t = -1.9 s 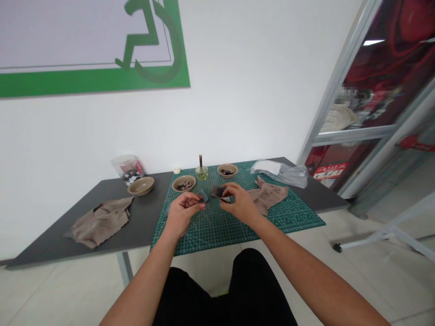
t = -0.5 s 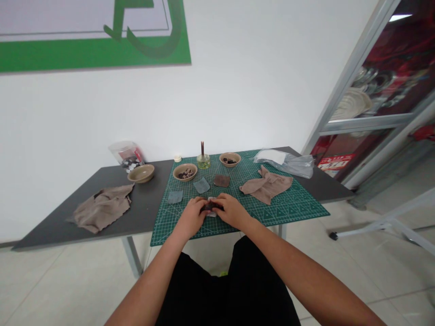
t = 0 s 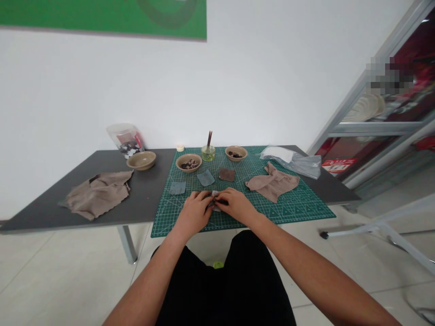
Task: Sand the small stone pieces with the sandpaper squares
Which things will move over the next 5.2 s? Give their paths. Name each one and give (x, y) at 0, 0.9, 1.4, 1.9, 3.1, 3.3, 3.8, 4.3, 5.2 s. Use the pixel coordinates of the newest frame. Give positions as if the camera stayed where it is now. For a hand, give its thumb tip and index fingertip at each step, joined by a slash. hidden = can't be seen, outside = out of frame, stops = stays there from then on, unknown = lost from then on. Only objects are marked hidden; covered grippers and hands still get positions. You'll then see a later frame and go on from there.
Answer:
right hand: (216, 205)/(214, 205) (223, 191)/(221, 189) (222, 193)/(219, 189) (224, 195)/(219, 189) (214, 208)/(211, 207) (214, 208)/(213, 208) (217, 203)/(215, 205) (220, 204)/(218, 204) (213, 208)/(210, 209)

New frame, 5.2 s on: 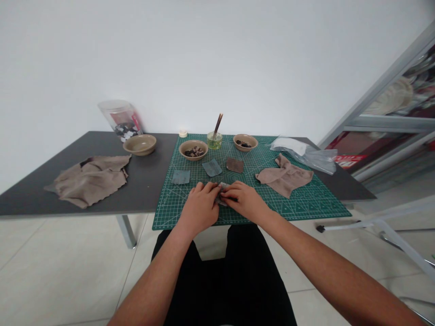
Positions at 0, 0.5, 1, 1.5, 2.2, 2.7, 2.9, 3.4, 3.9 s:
small dark stone piece: hidden hidden hidden hidden (214, 192) (211, 187) (211, 185) (204, 186) (206, 186)
worn gray sandpaper square: (222, 193) (223, 191) (221, 192) (221, 193) (223, 192) (252, 187) (267, 175) hidden hidden
left hand: (215, 200)/(223, 187) (213, 198)/(221, 187) (213, 198)/(221, 186) (212, 199)/(220, 187) (213, 195)/(221, 187) (210, 188)/(217, 185) (207, 186)/(215, 185) stops
right hand: (220, 201)/(217, 201) (221, 200)/(217, 202) (221, 197)/(217, 197) (220, 196)/(218, 198) (222, 201)/(221, 184) (252, 189)/(252, 183) (264, 174)/(265, 173) (240, 164)/(238, 165) (225, 170)/(229, 165)

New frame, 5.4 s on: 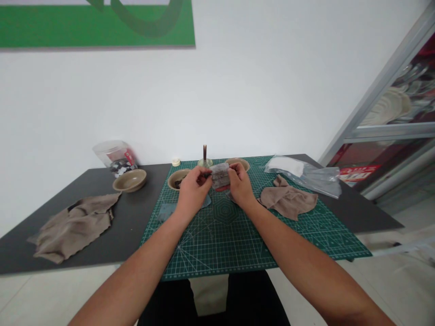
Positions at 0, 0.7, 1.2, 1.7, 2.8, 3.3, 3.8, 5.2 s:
small dark stone piece: (207, 175) (210, 178) (209, 182) (209, 183) (211, 184) (213, 183) (209, 181) (213, 188)
brown and gray sandpaper square: (220, 176) (221, 179) (218, 183) (217, 183) (219, 185) (220, 183) (224, 178) (220, 183)
left hand: (210, 179)/(211, 176) (211, 183)/(211, 177) (209, 185)/(209, 181) (210, 187)/(210, 184) (211, 188)/(212, 186) (212, 188)/(212, 186) (211, 184)/(208, 179) (215, 191)/(209, 192)
right hand: (224, 170)/(227, 170) (216, 180)/(216, 175) (215, 183)/(216, 172) (214, 182)/(215, 180) (214, 184)/(216, 183) (215, 183)/(217, 181) (220, 177)/(222, 175) (215, 183)/(216, 182)

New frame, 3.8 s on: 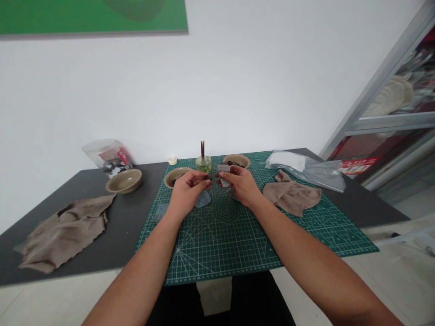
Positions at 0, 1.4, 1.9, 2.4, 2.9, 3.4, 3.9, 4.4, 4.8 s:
brown and gray sandpaper square: (224, 175) (220, 180) (220, 179) (225, 175) (215, 173) (215, 174) (213, 178) hidden hidden
left hand: (211, 182)/(207, 176) (215, 189)/(209, 190) (214, 188)/(208, 190) (213, 185)/(207, 184) (213, 185)/(210, 181) (213, 184)/(210, 180) (212, 184)/(210, 183) (211, 184)/(208, 186) (206, 182)/(204, 183)
right hand: (220, 173)/(222, 172) (215, 180)/(216, 179) (215, 179)/(217, 178) (220, 173)/(221, 172) (215, 178)/(215, 178) (215, 184)/(208, 176) (215, 185)/(210, 182) (214, 184)/(205, 177) (213, 186)/(201, 175)

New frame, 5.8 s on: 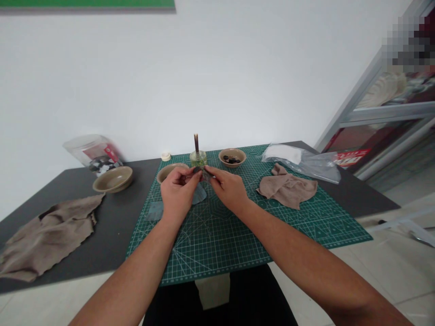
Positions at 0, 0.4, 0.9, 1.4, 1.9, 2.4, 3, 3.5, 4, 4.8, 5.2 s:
small dark stone piece: (196, 170) (199, 169) (202, 172) (202, 172) (201, 172) (201, 172) (200, 171) (199, 171) (200, 173) (197, 174) (206, 180)
brown and gray sandpaper square: (207, 173) (207, 170) (208, 174) hidden hidden hidden hidden (204, 175) (206, 176) (225, 197) (222, 223)
left hand: (201, 173)/(195, 171) (202, 172)/(199, 167) (205, 175)/(202, 171) (203, 177)/(201, 178) (205, 178)/(202, 177) (204, 176)/(200, 176) (203, 177)/(200, 177) (203, 174)/(197, 175) (204, 175)/(198, 176) (203, 177)/(198, 174) (210, 184)/(209, 177)
right hand: (212, 177)/(202, 167) (214, 174)/(208, 162) (211, 179)/(201, 167) (208, 183)/(195, 172) (208, 181)/(197, 171) (210, 179)/(200, 167) (208, 180)/(197, 171) (208, 177)/(201, 167) (209, 178)/(202, 168) (224, 194)/(223, 181) (223, 222)/(222, 208)

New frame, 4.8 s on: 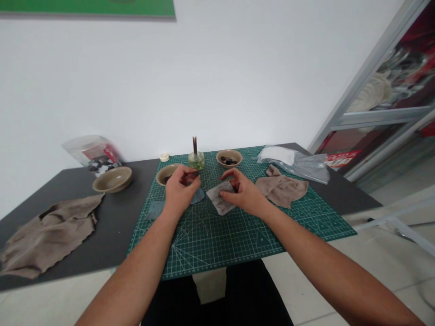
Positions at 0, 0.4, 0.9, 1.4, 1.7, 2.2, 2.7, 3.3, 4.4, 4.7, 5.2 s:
small dark stone piece: (195, 175) (204, 180) (212, 216) (215, 221) hidden hidden hidden hidden hidden hidden hidden
brown and gray sandpaper square: (222, 197) (218, 221) (223, 227) (221, 223) (219, 222) (218, 221) (222, 221) (218, 222) (219, 220) stops
left hand: (200, 178)/(196, 175) (208, 185)/(206, 177) (214, 217)/(217, 217) (216, 226)/(220, 218) (218, 230)/(220, 216) (220, 232)/(220, 216) (221, 233)/(219, 215) (220, 233)/(218, 215) (220, 232)/(219, 214) (220, 232)/(218, 215) (214, 229)/(218, 224)
right hand: (220, 194)/(219, 182) (220, 220)/(219, 207) (222, 221)/(219, 215) (222, 222)/(221, 223) (222, 222)/(218, 221) (220, 222)/(219, 221) (224, 216)/(224, 216) (222, 221)/(221, 221) (221, 222)/(218, 222) (220, 222)/(219, 222) (224, 226)/(225, 210)

